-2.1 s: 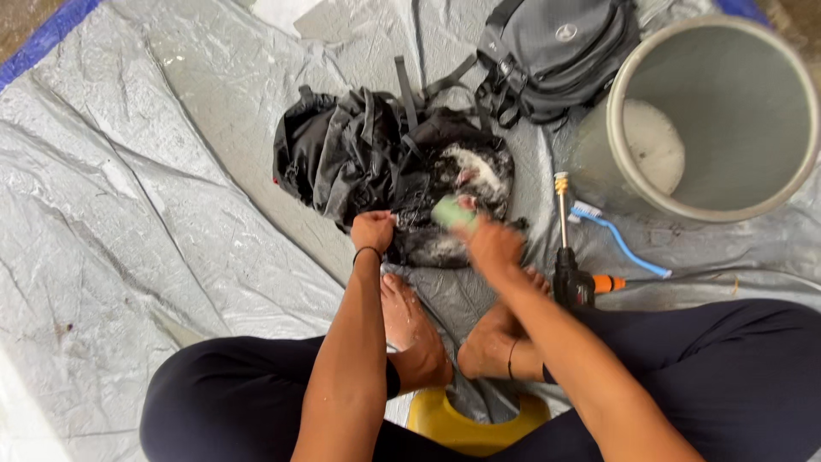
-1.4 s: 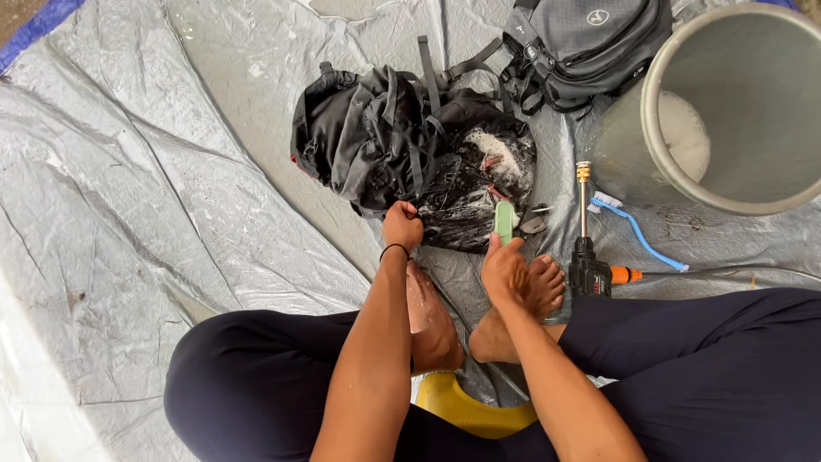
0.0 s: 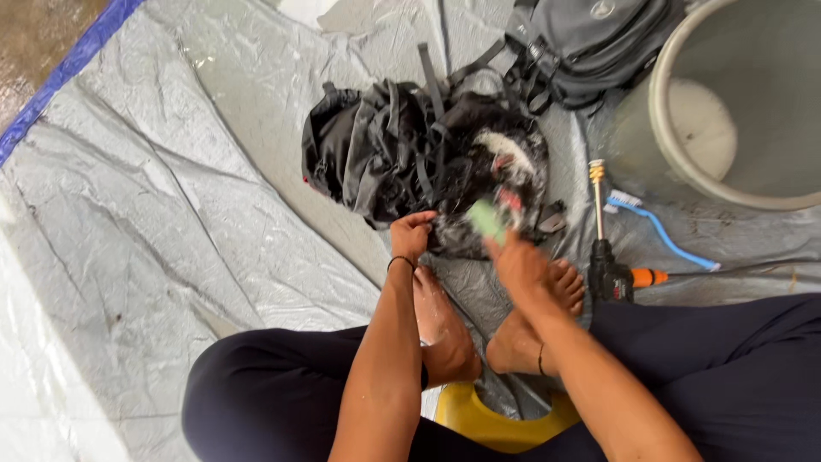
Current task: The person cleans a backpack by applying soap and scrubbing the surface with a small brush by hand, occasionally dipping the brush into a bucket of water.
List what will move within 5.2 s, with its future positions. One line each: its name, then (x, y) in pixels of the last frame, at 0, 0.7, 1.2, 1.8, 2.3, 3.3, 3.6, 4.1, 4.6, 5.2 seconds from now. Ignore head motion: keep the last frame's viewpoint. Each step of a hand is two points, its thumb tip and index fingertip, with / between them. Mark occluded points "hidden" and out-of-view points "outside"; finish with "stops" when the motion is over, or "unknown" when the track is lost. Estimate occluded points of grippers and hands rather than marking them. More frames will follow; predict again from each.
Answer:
light green scrub brush: (488, 222) (502, 208) (452, 241) (502, 180) (570, 168) (455, 219) (535, 186) (472, 251) (483, 162) (462, 222)
left hand: (434, 231)/(437, 216) (429, 238)/(433, 219) (454, 262)/(435, 212) (434, 259)/(432, 206) (441, 254)/(422, 199) (441, 244)/(432, 202) (443, 246)/(434, 202) (437, 249)/(430, 202) (445, 241)/(432, 209) (435, 246)/(433, 218)
right hand: (482, 245)/(511, 243) (504, 241)/(531, 235) (453, 261)/(479, 255) (502, 205)/(534, 210) (553, 176)/(588, 198) (481, 196)/(511, 201) (527, 214)/(563, 223) (479, 269)/(505, 252) (473, 177)/(506, 193) (467, 247)/(500, 231)

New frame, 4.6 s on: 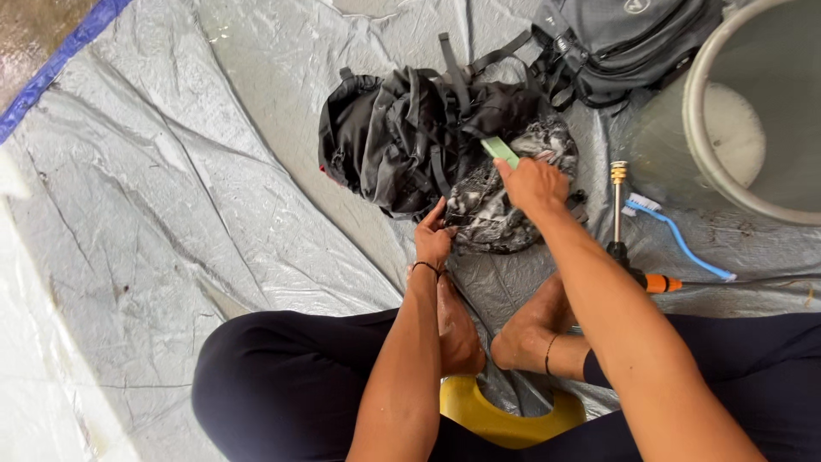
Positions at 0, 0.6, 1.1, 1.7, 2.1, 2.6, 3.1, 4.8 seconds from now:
light green scrub brush: (502, 153) (475, 213) (577, 163) (517, 190) (474, 207) (501, 164) (560, 158) hidden
left hand: (457, 231)/(446, 198) (447, 236)/(446, 207) (455, 226)/(450, 198) (447, 229)/(446, 198) (457, 232)/(458, 219) (460, 231)/(463, 225) (461, 246)/(457, 204) (366, 157)/(358, 154)
right hand: (490, 167)/(522, 186) (480, 238)/(514, 224) (564, 182)/(597, 203) (523, 217)/(554, 213) (478, 227)/(504, 231) (494, 179)/(526, 182) (562, 190)/(605, 179) unknown

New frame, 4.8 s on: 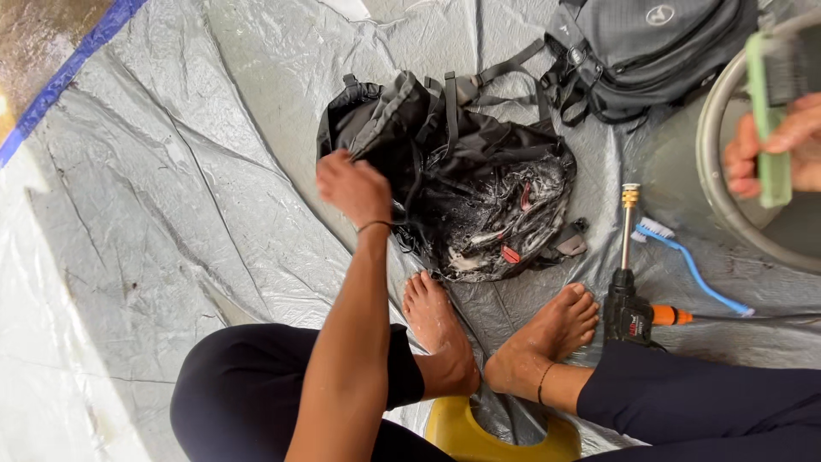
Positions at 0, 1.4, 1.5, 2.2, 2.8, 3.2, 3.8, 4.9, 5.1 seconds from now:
light green scrub brush: hidden (533, 145) (495, 198) (447, 203) (475, 215) (472, 243) (503, 205) (454, 210) (526, 149)
black soapy backpack: (445, 176) (437, 177) (441, 185) (440, 191) (440, 192) (438, 196) (439, 186) (440, 187) (445, 191)
left hand: (368, 168)/(359, 164) (504, 265)/(471, 217) (505, 268)/(474, 215) (494, 272)/(475, 237) (500, 273)/(468, 228) (497, 271)/(463, 234) (503, 273)/(467, 228) (497, 267)/(473, 224) (509, 272)/(474, 221)

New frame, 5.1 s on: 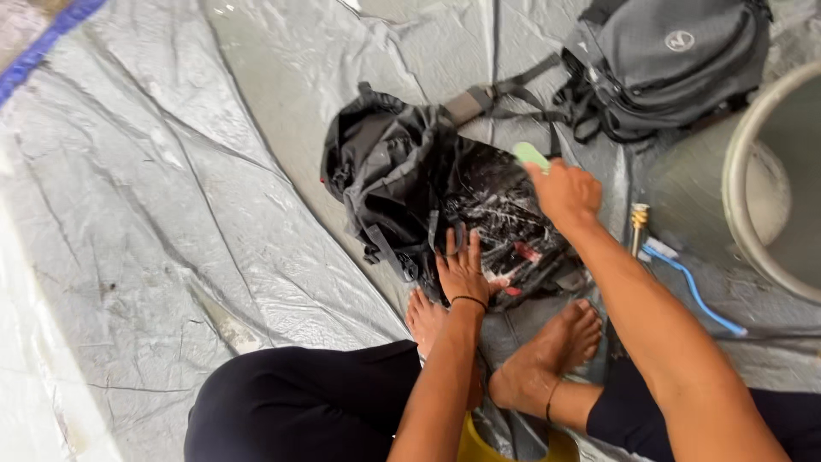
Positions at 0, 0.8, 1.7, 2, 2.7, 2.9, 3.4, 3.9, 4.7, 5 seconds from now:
light green scrub brush: (532, 158) (496, 189) (556, 230) (495, 215) (505, 210) (532, 177) (805, 163) (734, 172) (610, 186) (528, 227)
left hand: (508, 279)/(475, 227) (506, 278)/(473, 227) (511, 277)/(477, 222) (515, 280)/(478, 220) (504, 273)/(469, 225) (512, 274)/(477, 219) (511, 272)/(472, 223) (512, 274)/(473, 225) (511, 276)/(522, 235) (500, 278)/(495, 252)
right hand: (509, 176)/(548, 182) (496, 212)/(527, 218) (560, 235)/(554, 271) (501, 236)/(525, 231) (502, 233)/(537, 233) (531, 206)/(569, 201) (774, 179)/(761, 161) (693, 173)/(685, 185) (598, 198)/(579, 208) (544, 250)/(563, 241)

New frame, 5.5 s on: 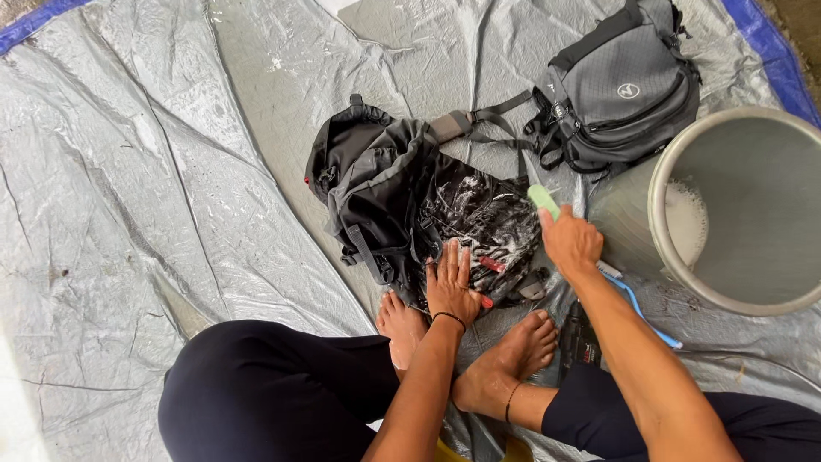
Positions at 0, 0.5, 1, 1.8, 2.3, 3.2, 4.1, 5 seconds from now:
light green scrub brush: (544, 201) (476, 243) (510, 194) (446, 205) (466, 202) (468, 201) (490, 208) (491, 269)
left hand: (475, 295)/(467, 256) (485, 299)/(471, 259) (484, 296)/(470, 257) (478, 294)/(466, 258) (480, 294)/(469, 257) (508, 315)/(510, 282) (477, 285)/(435, 260) (432, 221)/(424, 225)
right hand: (530, 232)/(550, 229) (488, 254)/(507, 238) (492, 215)/(523, 214) (461, 217)/(482, 220) (469, 232)/(494, 225) (473, 222)/(498, 227) (477, 229)/(505, 236) (491, 287)/(518, 284)

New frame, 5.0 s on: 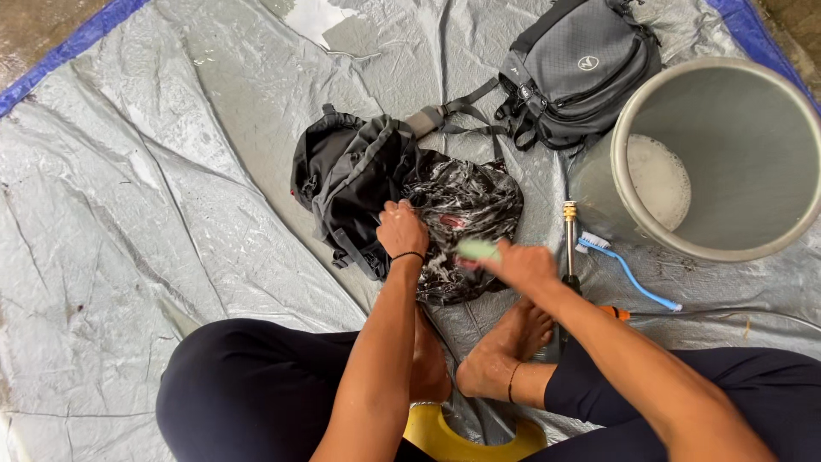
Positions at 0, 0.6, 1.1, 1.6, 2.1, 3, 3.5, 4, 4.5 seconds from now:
light green scrub brush: (478, 252) (492, 216) (463, 241) (475, 243) (491, 225) (497, 213) (481, 222) (502, 200) (451, 184)
left hand: (415, 212)/(408, 218) (440, 267)/(442, 206) (435, 247)/(426, 243) (420, 249)/(406, 239) (431, 262)/(437, 229) (456, 236)/(445, 253) (466, 272)/(454, 239) (473, 294)/(479, 271) (482, 285)/(493, 260)
right hand: (481, 269)/(507, 263) (490, 240)/(515, 249) (464, 260)/(485, 266) (474, 265)/(500, 262) (485, 237)/(510, 248) (490, 246)/(518, 247) (482, 236)/(503, 245) (488, 226)/(520, 235) (446, 205)/(473, 222)

